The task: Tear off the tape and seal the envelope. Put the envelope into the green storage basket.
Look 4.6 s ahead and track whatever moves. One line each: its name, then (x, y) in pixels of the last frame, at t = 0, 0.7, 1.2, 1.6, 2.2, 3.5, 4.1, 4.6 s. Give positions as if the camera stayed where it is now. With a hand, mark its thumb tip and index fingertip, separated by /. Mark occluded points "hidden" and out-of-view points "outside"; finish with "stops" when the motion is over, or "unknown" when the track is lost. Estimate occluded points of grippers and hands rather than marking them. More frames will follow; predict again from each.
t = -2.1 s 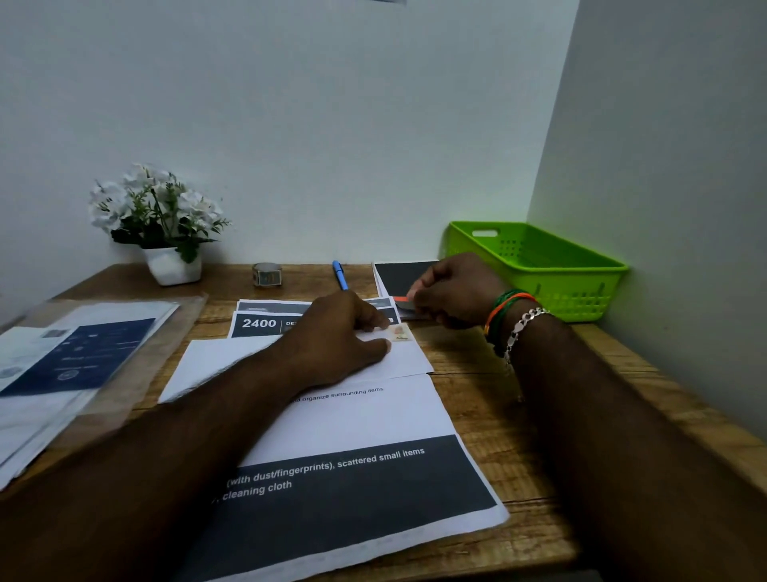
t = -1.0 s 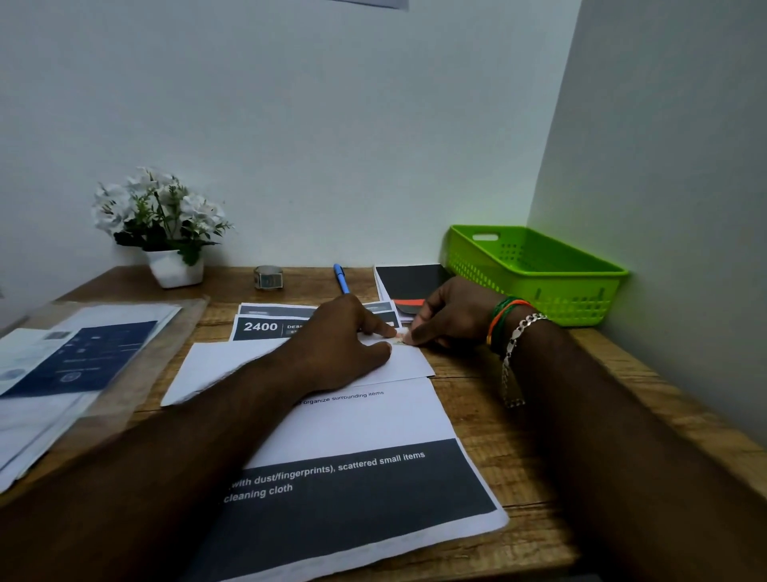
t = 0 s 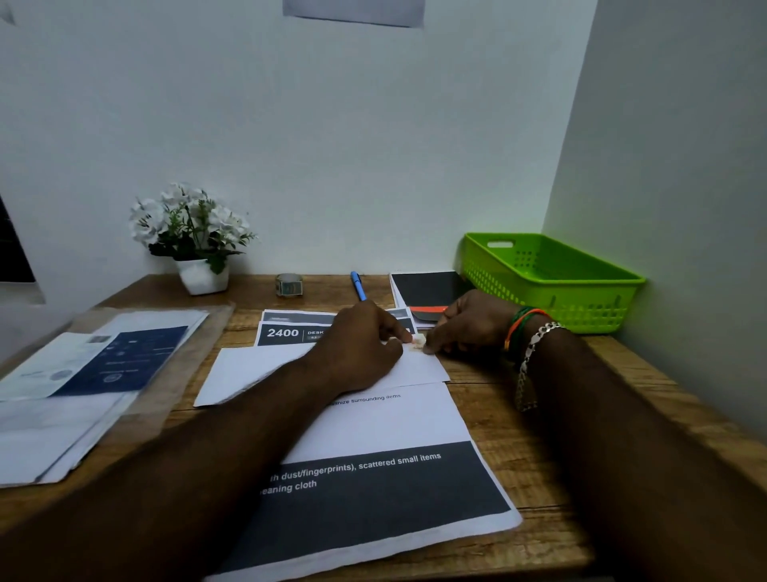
white envelope with orange stamp: (321, 368) (320, 368) (320, 368) (321, 367) (320, 367) (657, 241) (600, 272) (584, 265)
left hand: (396, 339)/(411, 335) (405, 336)/(402, 342) (410, 338)/(404, 339) (374, 330)/(408, 338) (297, 350)/(254, 341) (477, 233)/(476, 225) (537, 273)/(507, 263) (521, 269)/(499, 264)
right hand: (421, 347)/(439, 348) (417, 347)/(435, 347) (415, 347)/(435, 344) (414, 346)/(438, 346) (408, 340)/(440, 338) (741, 281)/(752, 279) (614, 270)/(616, 283) (613, 270)/(628, 287)

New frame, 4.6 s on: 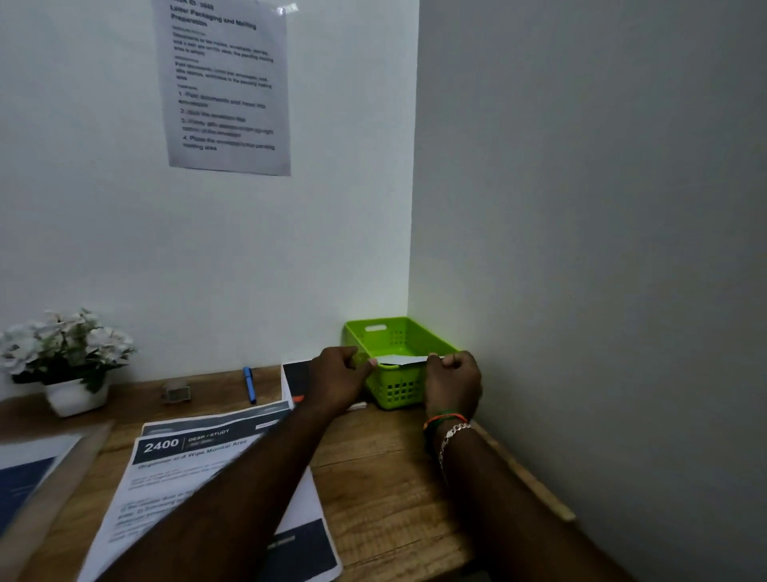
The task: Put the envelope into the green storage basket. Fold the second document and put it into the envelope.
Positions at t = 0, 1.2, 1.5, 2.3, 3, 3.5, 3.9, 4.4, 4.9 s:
white envelope with orange stamp: (400, 360) (392, 377) stops
printed document with dark bands: (192, 498) (222, 509) (218, 506) (222, 514) (220, 499) (227, 490) (220, 485) stops
left hand: (372, 359)/(359, 355) (175, 448)/(156, 443) (170, 433)/(160, 431) (190, 465)/(192, 448) (226, 415)/(223, 417) (199, 421)/(196, 419) (190, 419)/(179, 426) (213, 437)/(192, 466) (202, 483)/(207, 449)
right hand: (430, 356)/(440, 368) (261, 426)/(267, 407) (269, 424)/(272, 403) (271, 442)/(272, 448) (230, 417)/(245, 417) (248, 413)/(262, 414) (284, 400)/(291, 403) (264, 420)/(279, 430) (239, 446)/(239, 431)

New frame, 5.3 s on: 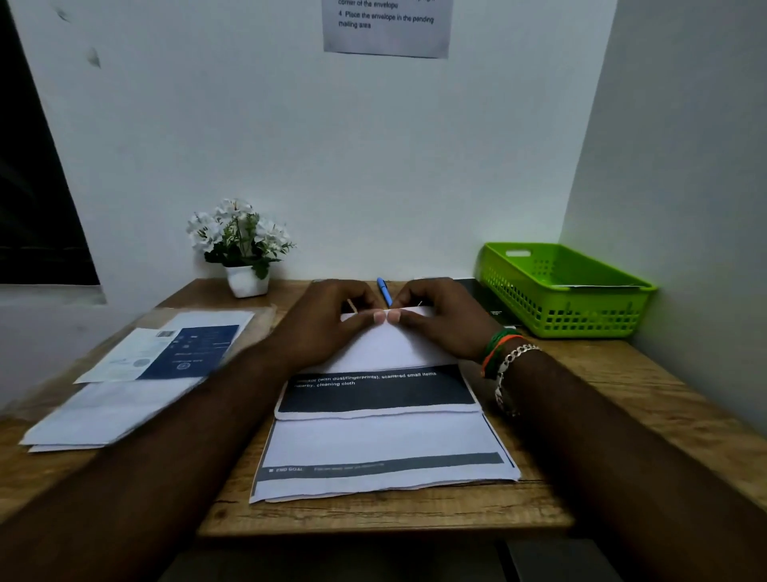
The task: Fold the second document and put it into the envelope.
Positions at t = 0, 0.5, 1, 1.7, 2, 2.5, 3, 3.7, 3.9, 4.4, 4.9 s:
printed document with dark bands: (379, 362) (387, 348) (377, 336) (372, 359) (372, 351) (385, 333) (382, 330) (366, 359) (365, 359) (359, 364) (359, 364)
white envelope with yellow flap strip: (110, 396) (110, 396) (110, 396) (110, 396) (110, 396) (110, 396) (110, 396) (110, 396) (110, 396) (110, 396) (58, 427)
left hand: (385, 317)/(378, 318) (344, 293)/(341, 293) (341, 295)/(336, 297) (353, 365)/(361, 336) (354, 359)/(362, 326) (354, 306)/(346, 311) (349, 297)/(347, 303) (335, 345)/(333, 343) (333, 350)/(332, 347) (144, 349)/(151, 356) (17, 451)/(63, 399)
right hand: (389, 313)/(395, 316) (413, 301)/(420, 305) (435, 298)/(441, 294) (427, 356)/(428, 355) (395, 330)/(396, 326) (417, 308)/(426, 314) (415, 299)/(425, 314) (446, 327)/(448, 330) (439, 345)/(441, 346) (344, 314)/(346, 314) (123, 452)/(108, 435)

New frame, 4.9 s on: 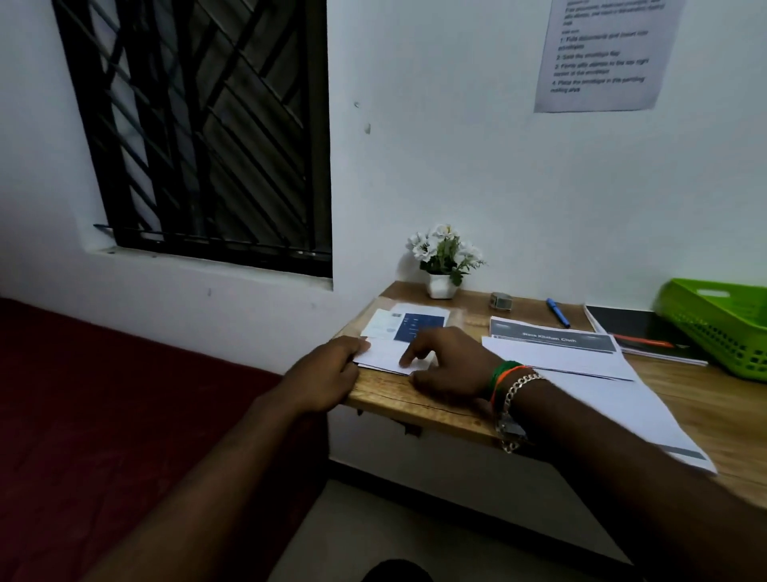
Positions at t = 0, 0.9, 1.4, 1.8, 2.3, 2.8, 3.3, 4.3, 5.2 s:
printed document with dark bands: (561, 360) (561, 360) (561, 360) (561, 360) (561, 360) (561, 360) (561, 360) (669, 264) (635, 295)
white envelope with yellow flap strip: (393, 350) (378, 349) (455, 283) (537, 289) (534, 309) (529, 314) (529, 320) (498, 294) (494, 296)
left hand: (355, 363)/(367, 341) (374, 357)/(375, 333) (445, 261)/(437, 246) (581, 328)/(579, 222) (555, 349)/(603, 282) (548, 345)/(584, 281) (566, 365)/(567, 286) (529, 333)/(513, 255) (523, 334)/(515, 255)
right hand: (414, 375)/(403, 364) (403, 338)/(406, 345) (498, 256)/(498, 259) (614, 286)/(607, 284) (609, 319)/(599, 310) (605, 326)/(608, 324) (614, 319)/(612, 323) (722, 289)/(728, 284) (687, 300)/(684, 293)

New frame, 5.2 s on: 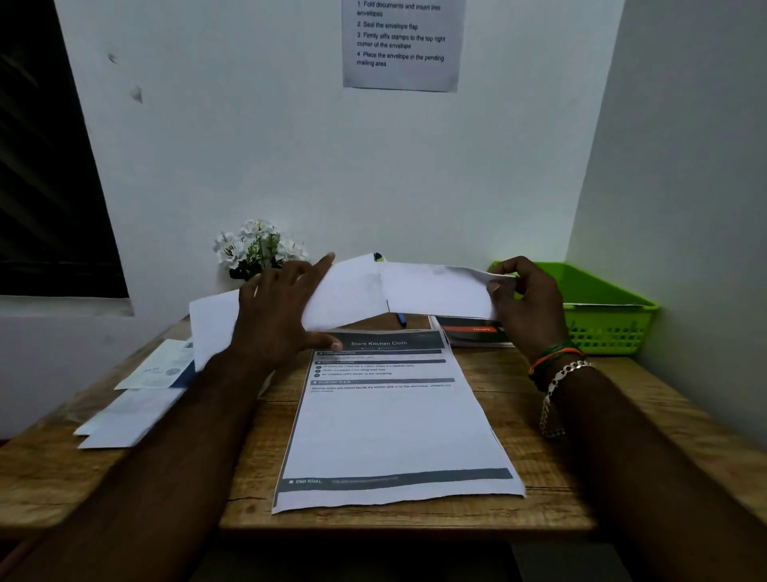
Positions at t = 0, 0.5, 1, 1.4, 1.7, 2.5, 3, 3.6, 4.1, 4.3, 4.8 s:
printed document with dark bands: (441, 290) (445, 308) hidden hidden hidden hidden hidden hidden hidden hidden hidden
white envelope with yellow flap strip: (291, 310) (335, 324) (337, 325) (337, 328) (340, 327) (356, 327) (364, 303) (440, 253) (368, 319) (368, 335) (363, 352)
left hand: (344, 348)/(327, 253) (390, 361)/(375, 270) (396, 359)/(380, 268) (396, 357)/(380, 272) (395, 355)/(384, 271) (405, 360)/(410, 275) (432, 349)/(410, 264) (397, 241)/(397, 238) (284, 312)/(284, 307) (277, 328)/(276, 324) (276, 340)/(271, 330)
right hand: (496, 286)/(493, 280) (449, 296)/(441, 295) (451, 315)/(433, 311) (455, 292)/(447, 296) (440, 307)/(442, 307) (441, 296)/(453, 313) (446, 295)/(456, 292) (426, 286)/(425, 272) (450, 326)/(460, 314) (451, 339)/(460, 333) (451, 357)/(464, 351)

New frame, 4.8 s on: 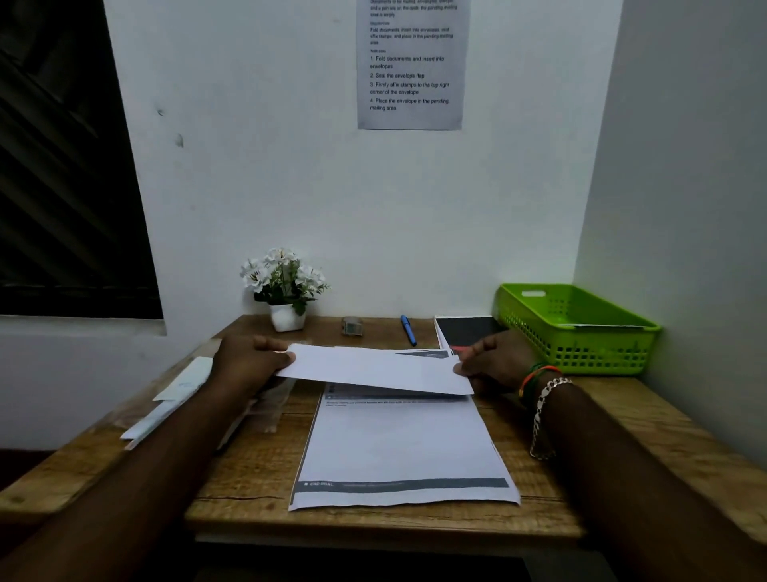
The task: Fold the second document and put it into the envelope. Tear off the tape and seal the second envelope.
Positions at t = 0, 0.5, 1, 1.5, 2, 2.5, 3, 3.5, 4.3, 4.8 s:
white envelope with yellow flap strip: (374, 370) (372, 386) (372, 387) (392, 392) (362, 391) (382, 389) stops
small clear tape roll: (351, 326) (351, 326) (351, 326) (351, 326) (347, 322) (383, 343) (386, 346) (382, 345) (353, 321) hidden
small green stamp: hidden hidden hidden (346, 327) (344, 323) (385, 345) (391, 346) (390, 344) (437, 332) (430, 328)
left hand: (294, 357)/(290, 348) (295, 386)/(289, 365) (381, 377)/(381, 359) (377, 372)/(369, 362) (375, 372)/(362, 363) (379, 356)/(387, 320) (387, 361)/(383, 340) (384, 356)/(384, 346) (352, 330)/(347, 305) (413, 310)/(406, 320)
right hand: (456, 375)/(469, 370) (451, 388)/(465, 383) (451, 388)/(460, 385) (380, 323)/(383, 321) (354, 334)/(355, 324) (398, 354)/(398, 355) (398, 351)/(398, 334) (400, 345)/(407, 344) (444, 333)/(450, 333) (436, 333)/(442, 335)

